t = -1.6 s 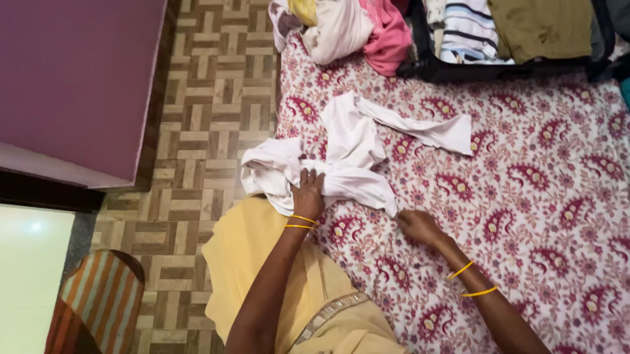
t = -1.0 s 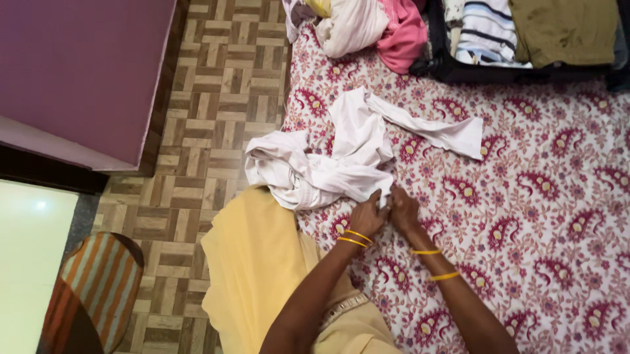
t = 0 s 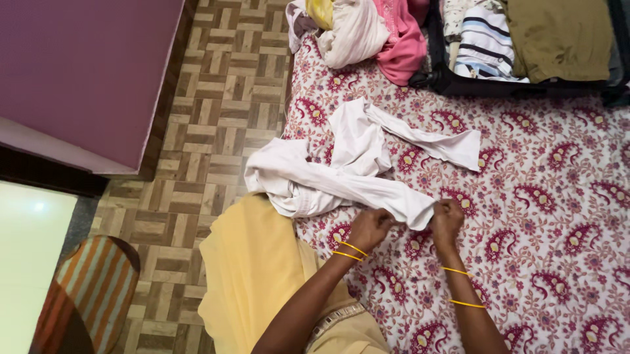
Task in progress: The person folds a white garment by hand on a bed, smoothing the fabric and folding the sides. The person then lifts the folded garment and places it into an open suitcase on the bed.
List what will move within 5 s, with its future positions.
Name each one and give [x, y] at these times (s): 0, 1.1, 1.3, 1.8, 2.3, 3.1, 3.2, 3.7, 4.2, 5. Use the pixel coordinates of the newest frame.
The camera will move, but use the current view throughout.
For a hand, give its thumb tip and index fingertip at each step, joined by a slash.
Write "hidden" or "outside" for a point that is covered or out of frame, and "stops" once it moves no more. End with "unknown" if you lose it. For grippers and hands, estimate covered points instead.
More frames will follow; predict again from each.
white leggings: [346, 177] [362, 165] [364, 154] [353, 148] [347, 154] [348, 162] [349, 164] [344, 163] [352, 162] [347, 179]
left hand: [392, 222]/[391, 220] [315, 176]/[304, 152] [320, 178]/[312, 145] [299, 146]/[300, 147] [314, 164]/[311, 159] [331, 178]/[326, 159] [336, 185]/[330, 164] [364, 208]/[358, 189] [361, 193]/[358, 187] [316, 173]/[313, 166]
right hand: [437, 205]/[435, 205] [564, 154]/[546, 141] [534, 109]/[519, 97] [392, 65]/[389, 71] [388, 155]/[389, 150] [386, 176]/[388, 167] [371, 174]/[374, 168] [355, 181]/[366, 180] [374, 194]/[371, 186] [390, 175]/[393, 171]

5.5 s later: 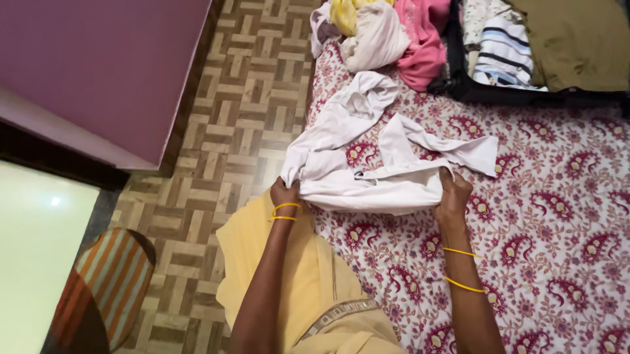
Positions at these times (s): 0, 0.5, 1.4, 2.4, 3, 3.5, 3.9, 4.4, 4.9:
white leggings: [364, 187] [357, 182] [360, 180] [366, 176] [361, 181] [358, 179] [352, 180] stops
left hand: [298, 180]/[291, 178] [386, 204]/[388, 203] [377, 198]/[377, 198] [351, 202]/[357, 201] [380, 189]/[380, 173] [375, 177]/[376, 163] [370, 183]/[371, 171] [373, 176]/[375, 165] [379, 185]/[380, 176]
right hand: [443, 171]/[441, 168] [364, 199]/[361, 189] [383, 200]/[395, 186] [346, 201]/[342, 197] [386, 191]/[386, 183] [377, 189]/[372, 187] [379, 180]/[377, 182] [383, 181]/[382, 178] [385, 178]/[382, 173]

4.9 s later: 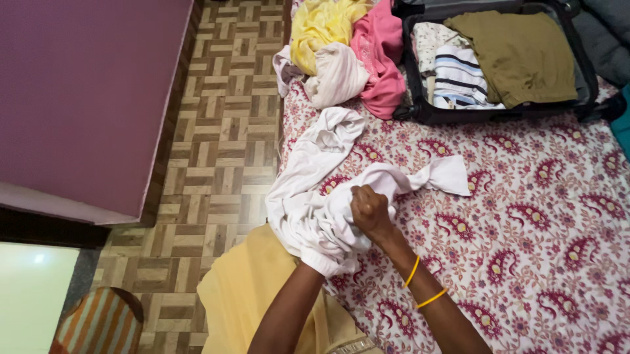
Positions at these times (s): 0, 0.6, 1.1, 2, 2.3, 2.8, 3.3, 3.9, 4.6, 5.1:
white leggings: [325, 205] [326, 205] [320, 207] [319, 201] [319, 204] [318, 202] [317, 202] [307, 190] [307, 184] [332, 208]
left hand: [348, 204]/[349, 195] [347, 206]/[348, 199] [348, 203]/[349, 199] [336, 192]/[339, 191] [334, 200]/[338, 201] [338, 203]/[341, 205] [334, 202]/[338, 205] [318, 173]/[322, 177] [322, 168]/[325, 174] [367, 213]/[362, 219]
right hand: [356, 196]/[352, 191] [361, 205]/[357, 191] [359, 203]/[357, 199] [328, 254]/[324, 256] [355, 202]/[351, 186] [331, 215]/[335, 211] [334, 227]/[331, 232] [328, 240]/[330, 233] [332, 219]/[338, 214] [375, 171]/[376, 171]

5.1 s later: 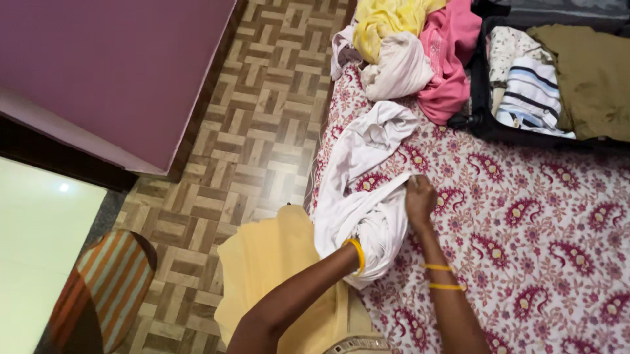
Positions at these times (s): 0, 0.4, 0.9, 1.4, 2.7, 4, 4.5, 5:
white leggings: [359, 206] [365, 206] [373, 200] [384, 168] [390, 184] [391, 179] [391, 179] [396, 179]
left hand: [396, 220]/[390, 225] [314, 161]/[307, 166] [299, 151]/[295, 156] [275, 154]/[278, 148] [293, 183]/[278, 138] [289, 192]/[292, 191] [282, 191]/[284, 182] [291, 201]/[296, 202]
right hand: [411, 177]/[412, 177] [509, 195]/[525, 197] [365, 179]/[381, 154] [461, 152]/[457, 158] [296, 169]/[295, 162] [303, 183]/[307, 192] [317, 186]/[310, 186] [317, 182]/[312, 178]

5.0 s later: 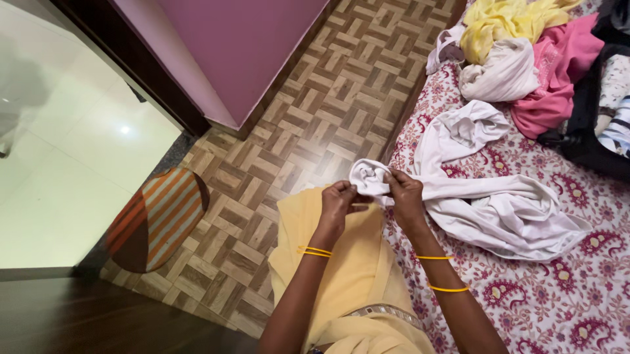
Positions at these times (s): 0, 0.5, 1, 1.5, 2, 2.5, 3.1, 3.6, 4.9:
white leggings: [471, 192] [467, 192] [473, 194] [469, 191] [469, 194] [470, 193] [471, 194] [465, 190] [479, 214]
left hand: [357, 187]/[361, 190] [349, 183]/[353, 184] [350, 185]/[356, 184] [351, 191]/[355, 183] [349, 186]/[358, 188] [344, 184]/[350, 191] [363, 201]/[361, 175] [362, 186]/[360, 183] [390, 201]/[389, 192]
right hand: [387, 176]/[382, 171] [384, 188]/[388, 179] [369, 194]/[370, 190] [348, 214]/[346, 204] [377, 189]/[379, 184] [385, 186]/[384, 180] [374, 183]/[374, 181] [387, 183]/[381, 180] [440, 206]/[441, 202]

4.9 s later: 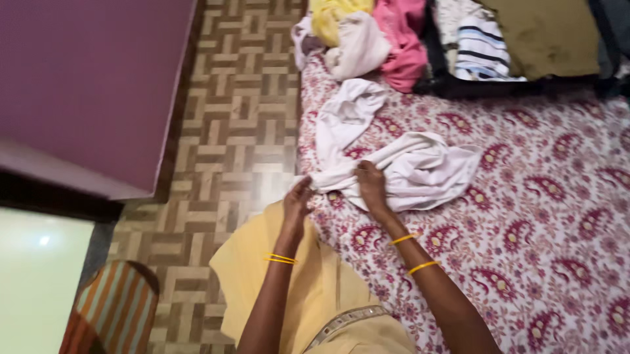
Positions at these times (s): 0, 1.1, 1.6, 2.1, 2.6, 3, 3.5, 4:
white leggings: [389, 162] [365, 172] [370, 155] [353, 146] [328, 110] [292, 57] outside outside
left hand: [311, 188]/[309, 178] [356, 199]/[356, 189] [350, 171]/[344, 141] [333, 159]/[334, 138] [289, 101]/[297, 109] [250, 38]/[261, 44] outside outside
right hand: [356, 170]/[356, 166] [400, 164]/[404, 164] [350, 188]/[350, 181] [336, 173]/[337, 171] [278, 113]/[279, 105] [219, 61]/[224, 60] [182, 44]/[194, 41] [260, 32]/[266, 36]

